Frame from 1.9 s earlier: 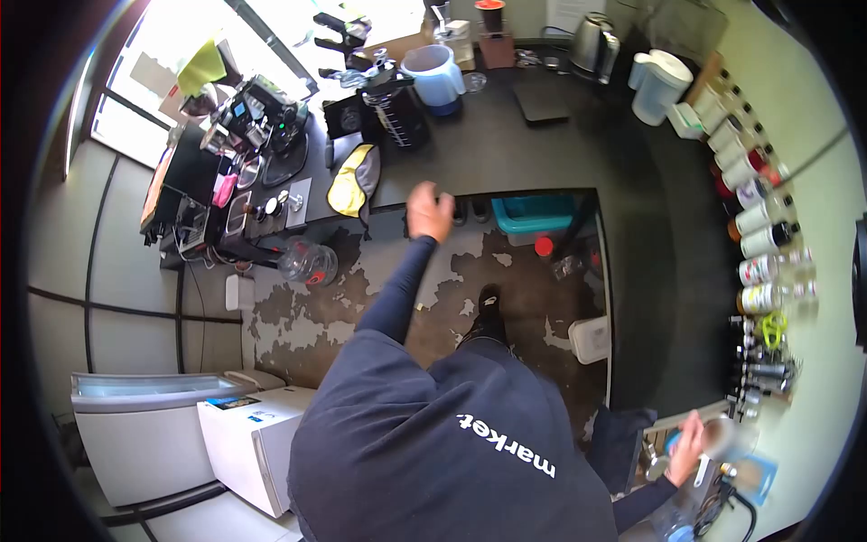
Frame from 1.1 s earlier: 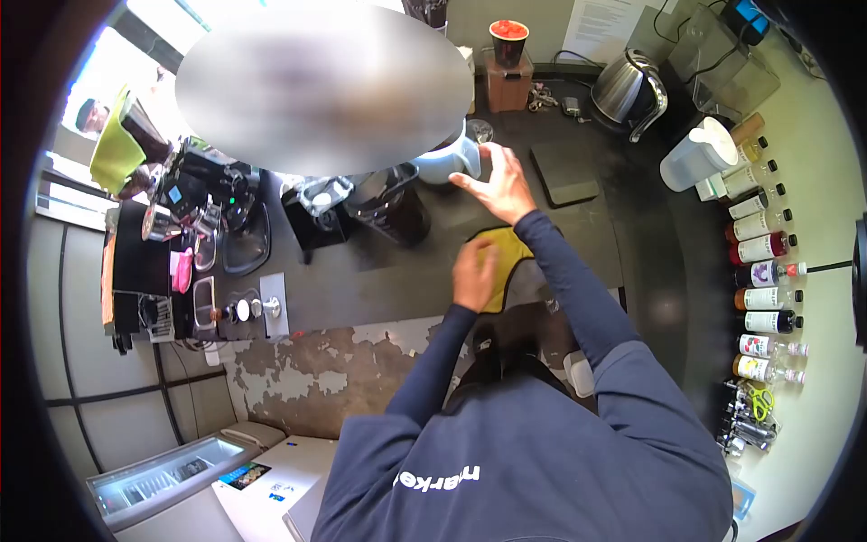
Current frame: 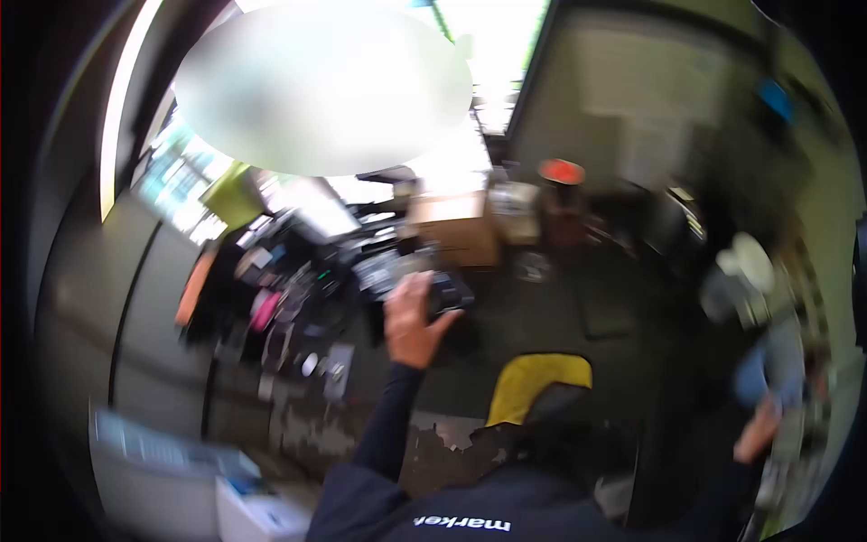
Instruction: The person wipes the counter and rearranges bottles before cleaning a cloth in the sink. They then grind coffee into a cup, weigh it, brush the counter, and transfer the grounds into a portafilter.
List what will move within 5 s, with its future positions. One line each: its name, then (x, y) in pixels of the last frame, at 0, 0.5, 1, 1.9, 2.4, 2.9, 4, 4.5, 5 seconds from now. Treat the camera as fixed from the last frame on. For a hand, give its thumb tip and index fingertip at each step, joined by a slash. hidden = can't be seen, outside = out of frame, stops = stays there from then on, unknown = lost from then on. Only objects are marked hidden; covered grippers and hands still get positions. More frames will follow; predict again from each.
yellow and grey cloth: (542, 389) (542, 389) (542, 389) (542, 389) (542, 389) (542, 389) (542, 389) (542, 389) (520, 386)
black shaker bottle: (444, 298) (444, 298) (444, 298) (444, 298) (444, 298) (444, 298) (444, 298) (434, 299) (593, 395)

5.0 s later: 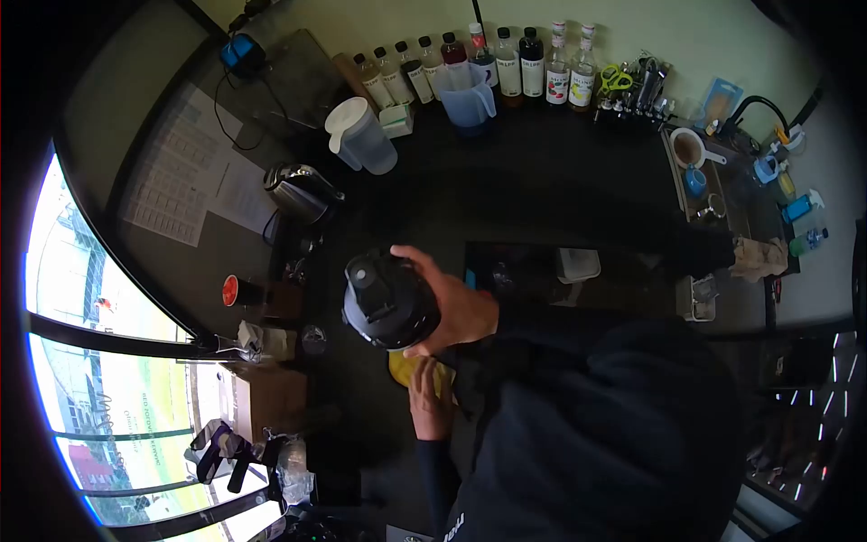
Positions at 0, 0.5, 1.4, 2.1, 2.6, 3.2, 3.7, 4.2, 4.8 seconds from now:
yellow and grey cloth: (417, 369) (424, 299) (408, 432) (532, 315) (573, 222) stops
black shaker bottle: (389, 301) (532, 78) (525, 89) stops
flat black coffee scale: (356, 276) (356, 276) (356, 276) (356, 276) (356, 276) (356, 278) (405, 453) (393, 487) (391, 494)
left hand: (447, 380)/(434, 363) (447, 264)/(426, 252) (390, 405)/(373, 409) (487, 323)/(482, 307) (526, 178)/(510, 157) (361, 300)/(349, 303) (421, 471)/(405, 474) (407, 502)/(393, 499) outside
right hand: (414, 356)/(397, 249) (521, 94)/(555, 58) (508, 95)/(550, 65) (568, 302)/(563, 291) (618, 170)/(623, 153) (354, 265)/(357, 252) (423, 446)/(404, 423) (417, 476)/(400, 458) outside

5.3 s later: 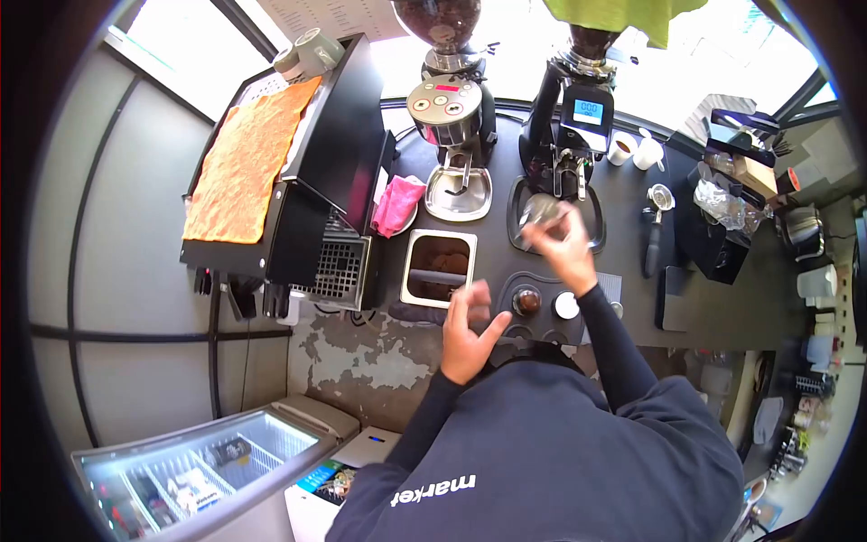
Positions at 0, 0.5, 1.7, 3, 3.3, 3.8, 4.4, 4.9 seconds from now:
metal dosing cup: (543, 217) (474, 180) (576, 174) (570, 182) (570, 182) (570, 182) hidden hidden
small dark cloth: hidden hidden hidden (246, 297) (246, 297) (245, 292) (270, 258) (270, 258)
left hand: (504, 317)/(483, 294) (487, 194)/(468, 166) (568, 137)/(549, 127) (583, 235)/(563, 207) (483, 425)/(481, 410) (315, 472)/(317, 466) (249, 391)/(249, 384) (229, 370)/(227, 363)
right hand: (528, 229)/(549, 203) (562, 223)/(577, 205) (583, 167)/(591, 162) (667, 231)/(658, 221) (479, 343)/(468, 325) (196, 353)/(202, 315) (215, 342)/(212, 308) (224, 314)/(216, 302)

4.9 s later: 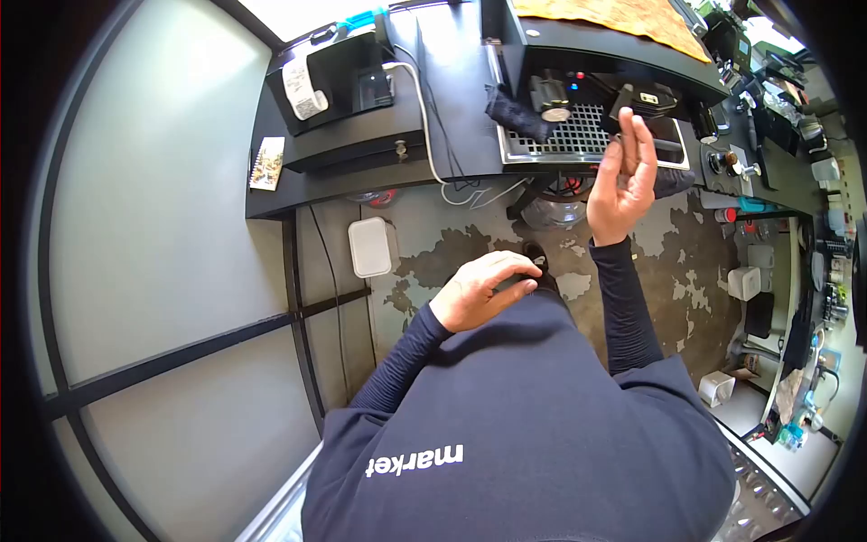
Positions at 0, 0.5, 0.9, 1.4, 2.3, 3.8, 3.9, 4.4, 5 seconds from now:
small dark cloth: (518, 115) (518, 115) (518, 115) (518, 115) (518, 115) (446, 223) (425, 237) (432, 238) (489, 249)
left hand: (527, 282)/(532, 266) (487, 322)/(497, 315) (476, 323)/(485, 314) (455, 304)/(461, 295) (522, 175)/(529, 158) (413, 237)/(432, 224) (392, 239)/(427, 226) (377, 243)/(406, 235) (511, 293)/(502, 252)
right hand: (614, 147)/(636, 119) (630, 136)/(627, 108) (616, 132)/(608, 113) (610, 123)/(609, 112) (677, 145)/(689, 136) (446, 256)/(448, 240) (413, 274)/(415, 248) (463, 219)/(461, 217) (504, 260)/(497, 241)

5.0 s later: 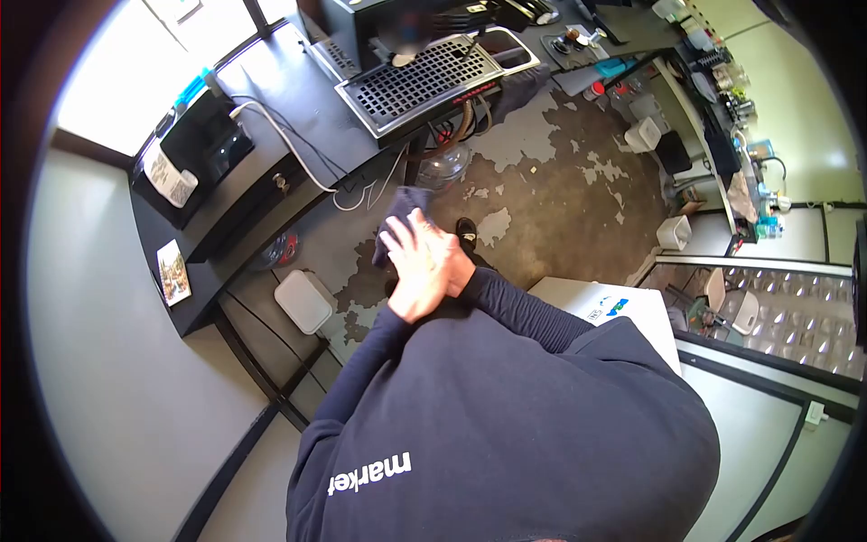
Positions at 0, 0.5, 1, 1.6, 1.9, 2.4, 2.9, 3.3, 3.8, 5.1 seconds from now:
small dark cloth: (404, 221) (476, 54) (515, 123) (459, 46) (337, 116) (375, 126) (375, 69) (397, 57) (454, 37) (403, 193)
left hand: (446, 246)/(417, 217) (451, 220)/(467, 215) (474, 170)/(483, 178) (370, 217)/(398, 221) (325, 258)/(363, 257) (300, 259)/(347, 256) (337, 237)/(368, 249) (314, 260)/(347, 266) (309, 263)/(343, 268) (374, 193)/(382, 181)
right hand: (422, 218)/(407, 209) (508, 31)/(484, 26) (527, 95)/(504, 107) (468, 52)/(475, 45) (365, 116)/(363, 93) (403, 129)/(393, 108) (408, 65)/(411, 55) (453, 45)/(442, 28) (470, 37)/(469, 31) (411, 158)/(395, 171)

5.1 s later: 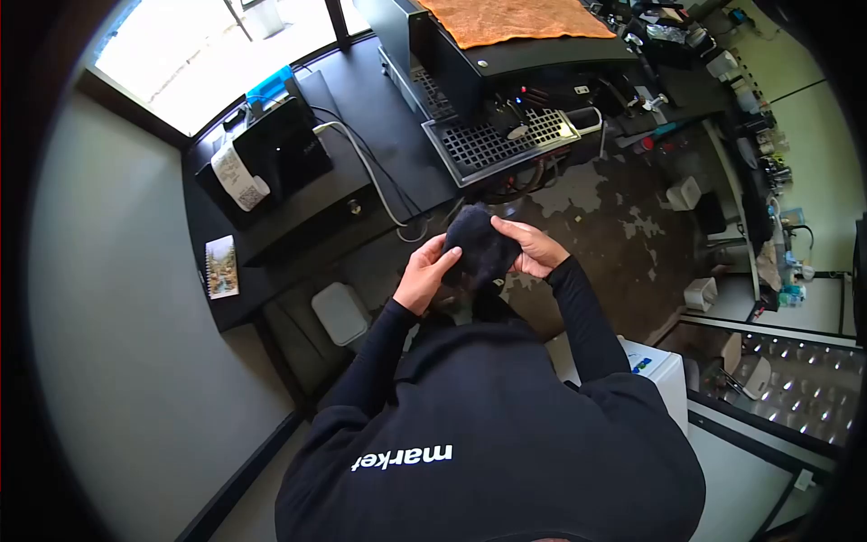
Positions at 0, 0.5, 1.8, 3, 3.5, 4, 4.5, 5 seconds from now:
small dark cloth: (480, 247) (425, 243) (617, 289) (721, 229) (747, 203) (747, 169) (739, 121) (728, 120)
left hand: (456, 244)/(461, 231) (400, 248)/(440, 233) (550, 251)/(556, 247) (719, 193)/(714, 191) (747, 192)/(747, 183) (751, 164)/(744, 159) (744, 129)/(742, 118) (719, 112)/(722, 114)
right hand: (496, 218)/(476, 225) (456, 252)/(438, 233) (681, 326)/(674, 317) (734, 275)/(727, 249) (753, 212)/(744, 203) (750, 175)/(739, 169) (742, 125)/(738, 120) (730, 114)/(724, 110)

